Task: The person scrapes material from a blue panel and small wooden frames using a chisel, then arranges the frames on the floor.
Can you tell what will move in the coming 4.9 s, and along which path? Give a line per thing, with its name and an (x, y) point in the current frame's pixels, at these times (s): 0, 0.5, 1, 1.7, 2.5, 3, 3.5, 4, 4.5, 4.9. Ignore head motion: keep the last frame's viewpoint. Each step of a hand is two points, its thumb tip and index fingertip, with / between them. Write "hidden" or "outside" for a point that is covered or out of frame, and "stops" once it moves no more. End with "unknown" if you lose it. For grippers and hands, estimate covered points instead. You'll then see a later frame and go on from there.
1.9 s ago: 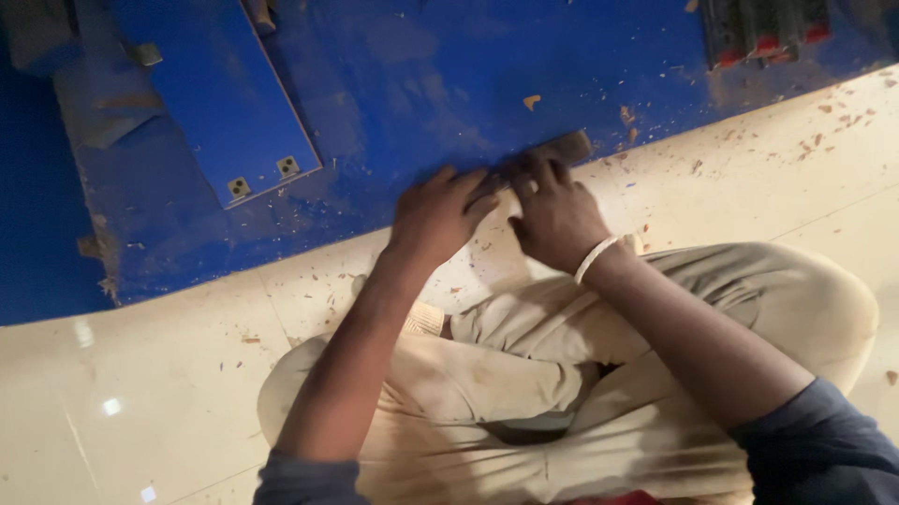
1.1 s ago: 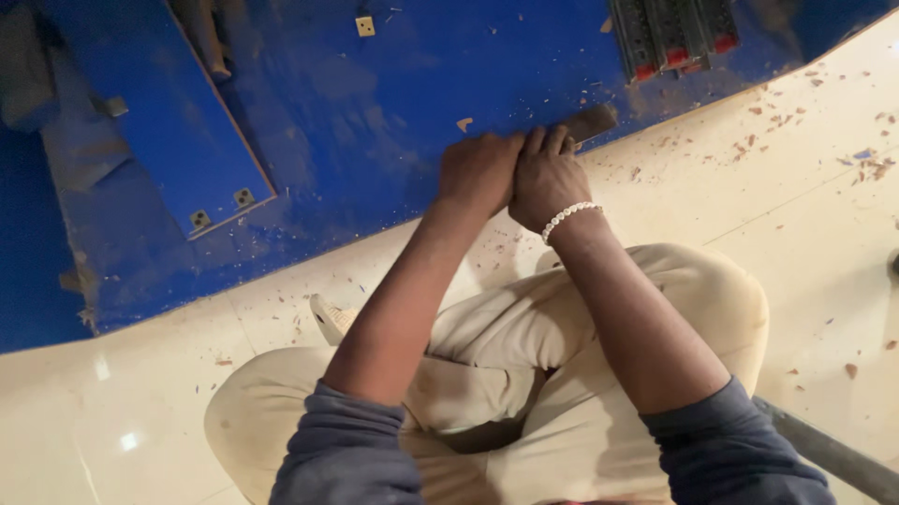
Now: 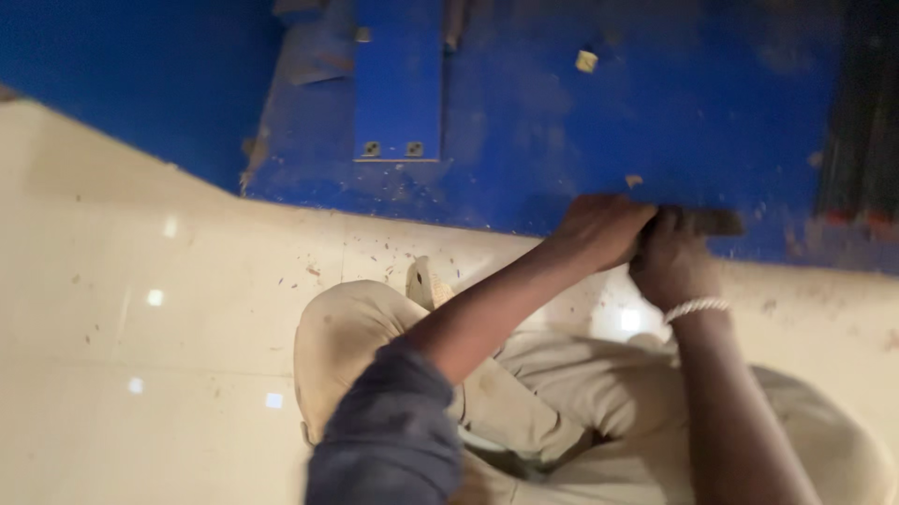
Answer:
wide chisel with dark handle: (666, 220) (541, 148) (567, 179) (624, 176) (565, 159) stops
long blue panel with metal brackets: (399, 49) (399, 49) (399, 49) (432, 41) (525, 115) (558, 113) (522, 127) (529, 127) (507, 139) (515, 141)
left hand: (637, 229)/(640, 219) (583, 204)/(579, 181) (573, 160)/(562, 163) (423, 155)/(435, 145) (583, 252)/(597, 221) (523, 147)/(529, 153) (508, 138)/(553, 154) (511, 138)/(560, 154) (527, 182)/(545, 172) (526, 176)/(558, 183)
right hand: (639, 252)/(657, 206) (608, 224)/(613, 204) (621, 214)/(615, 205) (598, 227)/(655, 197) (631, 195)/(605, 192) (634, 219)/(617, 204) (510, 253)/(558, 176) (501, 254)/(546, 180) (513, 262)/(515, 206) (518, 269)/(530, 219)

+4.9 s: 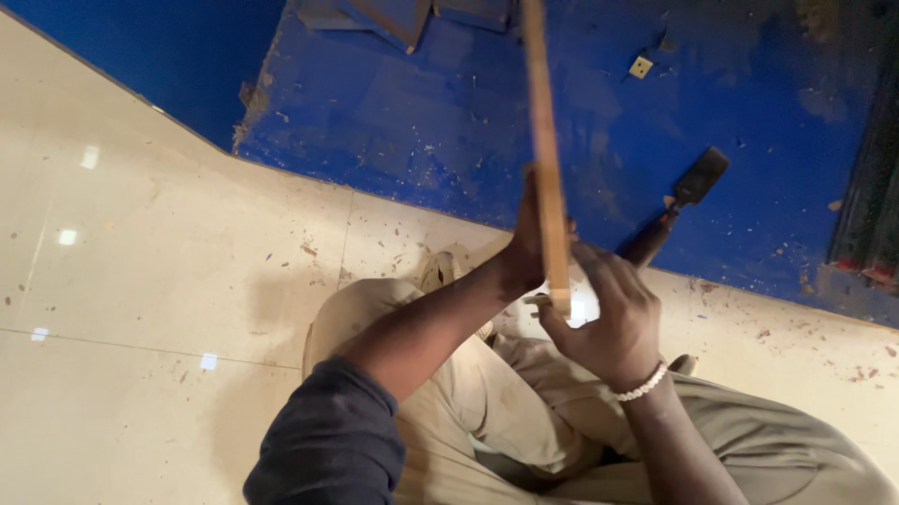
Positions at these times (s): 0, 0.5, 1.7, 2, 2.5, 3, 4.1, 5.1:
long blue panel with metal brackets: (545, 147) (619, 147) (558, 127) (559, 113) (557, 124) (568, 112) (557, 111) (590, 108)
left hand: (550, 188)/(580, 198) (577, 179)/(577, 184) (565, 169)/(541, 149) (562, 169)/(545, 142) (562, 178)/(546, 150) (565, 201)/(557, 164) (555, 183)/(526, 110) (548, 158)/(530, 121)
right hand: (550, 299)/(574, 249) (618, 269)/(630, 263) (605, 265)/(525, 268) (550, 279)/(503, 335) (555, 279)/(502, 302) (546, 279)/(502, 288) (560, 271)/(550, 275) (590, 265)/(600, 242)

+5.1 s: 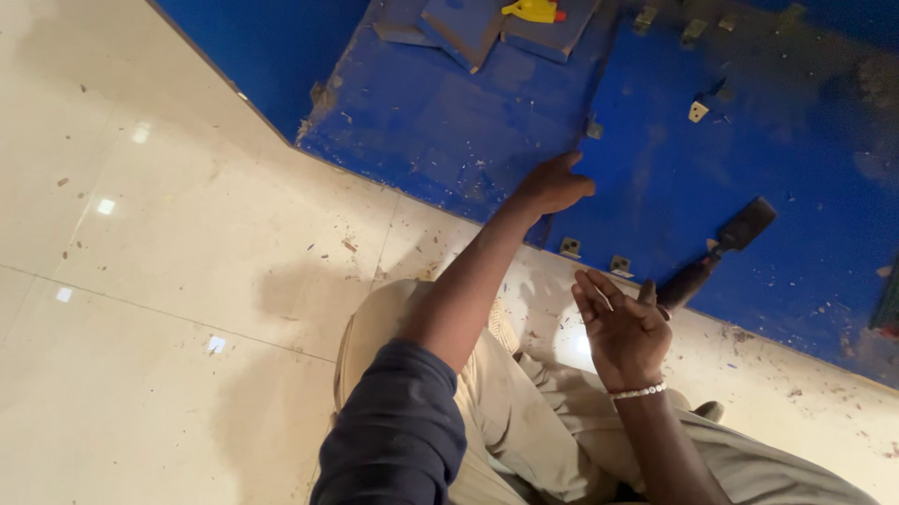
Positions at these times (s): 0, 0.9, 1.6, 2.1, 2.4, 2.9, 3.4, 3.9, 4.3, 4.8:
long blue panel with metal brackets: (641, 147) (649, 129) stops
small blue wood-edged frame with brackets: (462, 27) outside hidden outside outside outside outside (887, 179) (877, 187) (678, 210)
left hand: (591, 189)/(576, 152) (458, 18)/outside (675, 217)/(666, 220) (627, 249)/(663, 170) (657, 266)/(653, 236) (676, 264)/(649, 213) (632, 210)/(622, 191) (616, 182)/(607, 160) (616, 198)/(608, 172) (579, 196)/(575, 194)
right hand: (627, 297)/(637, 277) (607, 283)/(616, 248) (751, 262)/(700, 216) (778, 289)/(758, 261) (758, 278)/(721, 257) (792, 273)/(745, 231) (743, 272)/(718, 249) (696, 276)/(700, 252) (691, 269)/(725, 245) (661, 276)/(681, 244)

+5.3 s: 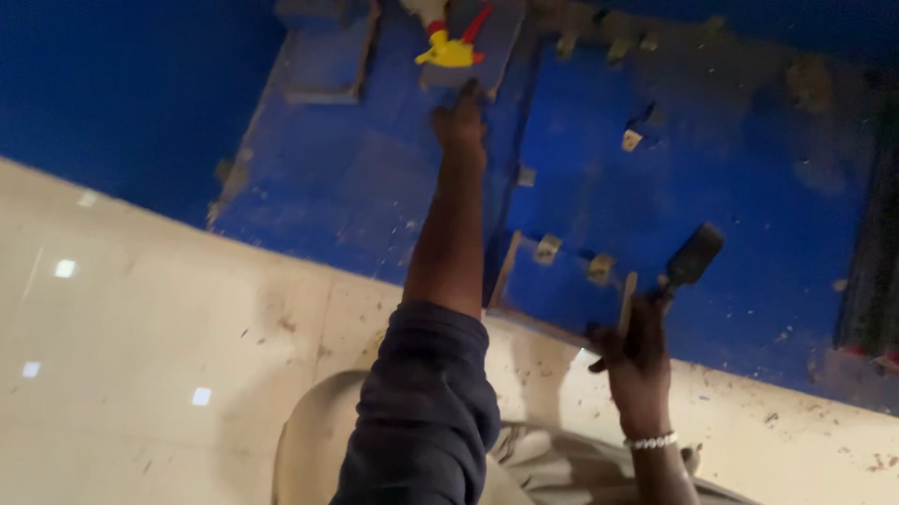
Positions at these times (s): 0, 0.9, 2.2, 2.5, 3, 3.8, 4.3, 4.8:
small blue wood-edged frame with brackets: (565, 290) (572, 293) (586, 286) (560, 286) (419, 181) (448, 176) (451, 171) (460, 163)
small blue wood-edged frame with brackets: (471, 53) (435, 146) (403, 173) (327, 184) (283, 189) (302, 201) (307, 197) (309, 198)
left hand: (481, 91)/(467, 101) (476, 84)/(461, 109) (443, 207)/(399, 115) (384, 205)/(303, 133) (362, 195)/(277, 158) (333, 193)/(285, 160) (325, 198)/(301, 165) (323, 198)/(298, 166)
right hand: (604, 333)/(629, 295) (610, 326)/(634, 293) (616, 319)/(629, 299) (602, 306)/(613, 262) (415, 163)/(438, 102) (458, 153)/(472, 138) (472, 148)/(476, 141) (486, 137)/(484, 129)

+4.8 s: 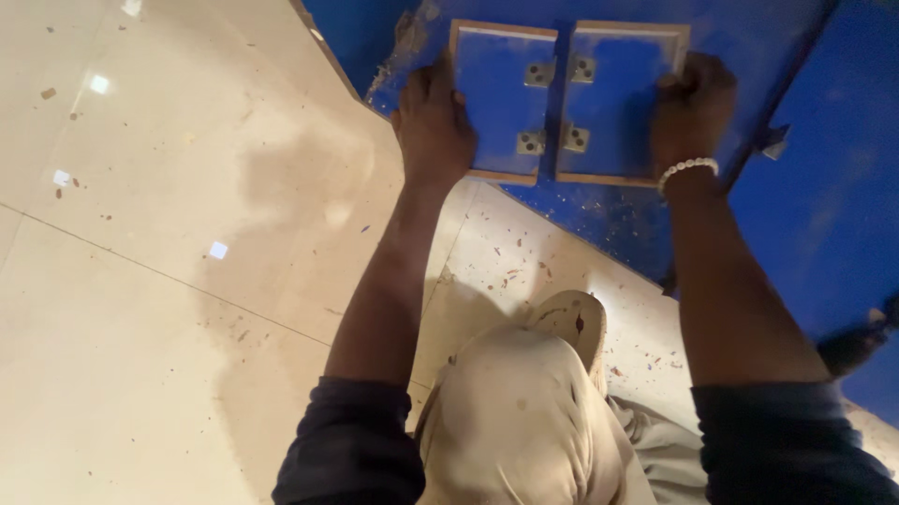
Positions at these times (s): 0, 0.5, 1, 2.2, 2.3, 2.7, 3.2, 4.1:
small blue wood-edged frame with brackets: (621, 104) (615, 114) (584, 103) (619, 107) (632, 105) (629, 122) (626, 115) (744, 81)
small blue wood-edged frame with brackets: (500, 102) (499, 96) (501, 96) (485, 104) (485, 106) (509, 116) (516, 117) (445, 107)
left hand: (457, 101)/(443, 50) (457, 96)/(448, 45) (463, 95)/(450, 55) (446, 100)/(438, 62) (443, 100)/(441, 69) (461, 100)/(460, 82) (472, 104)/(468, 93) (457, 115)/(470, 117)
right hand: (671, 81)/(673, 70) (650, 73)/(671, 24) (572, 74)/outside (634, 84)/outside (659, 87)/(699, 10) (657, 105)/(699, 52) (659, 96)/(695, 43) (779, 107)/(796, 80)

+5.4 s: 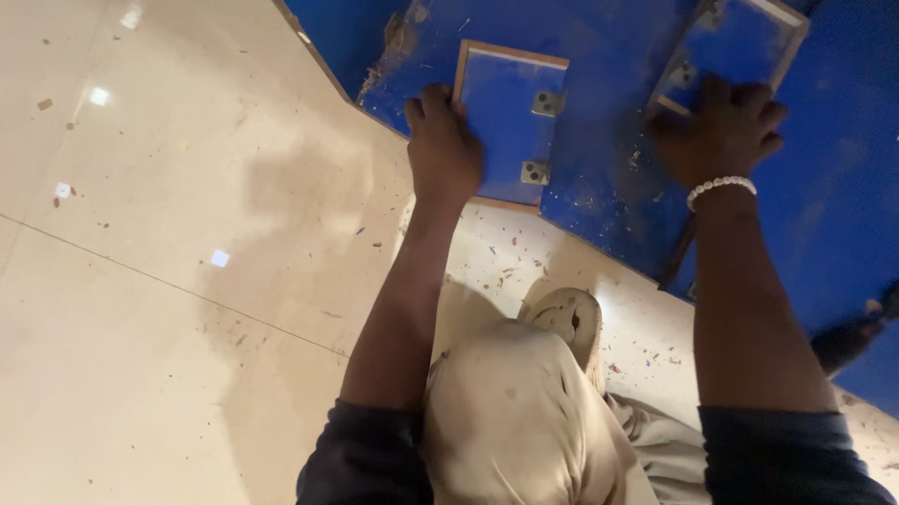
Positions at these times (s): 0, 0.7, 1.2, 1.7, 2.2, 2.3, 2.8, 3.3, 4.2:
small blue wood-edged frame with brackets: (730, 59) (426, 173) (314, 325) (322, 316) (318, 313) (321, 306) (306, 315) stops
small blue wood-edged frame with brackets: (506, 126) (269, 278) (231, 430) (247, 407) (244, 398) (254, 380) (250, 368) stops
left hand: (456, 109)/(446, 89) (222, 302)/(221, 291) (223, 460)/(184, 456) (237, 439)/(208, 431) (241, 429)/(201, 427) (253, 412)/(213, 407) (457, 267)/(399, 203) outside outside
right hand: (652, 122)/(715, 75) (449, 266)/(449, 255) (359, 368)/(328, 365) (340, 357)/(298, 286) (346, 346)/(299, 283) (349, 339)/(307, 274) (552, 155)/(564, 117) (612, 145)/(631, 113) (616, 137)/(628, 118)

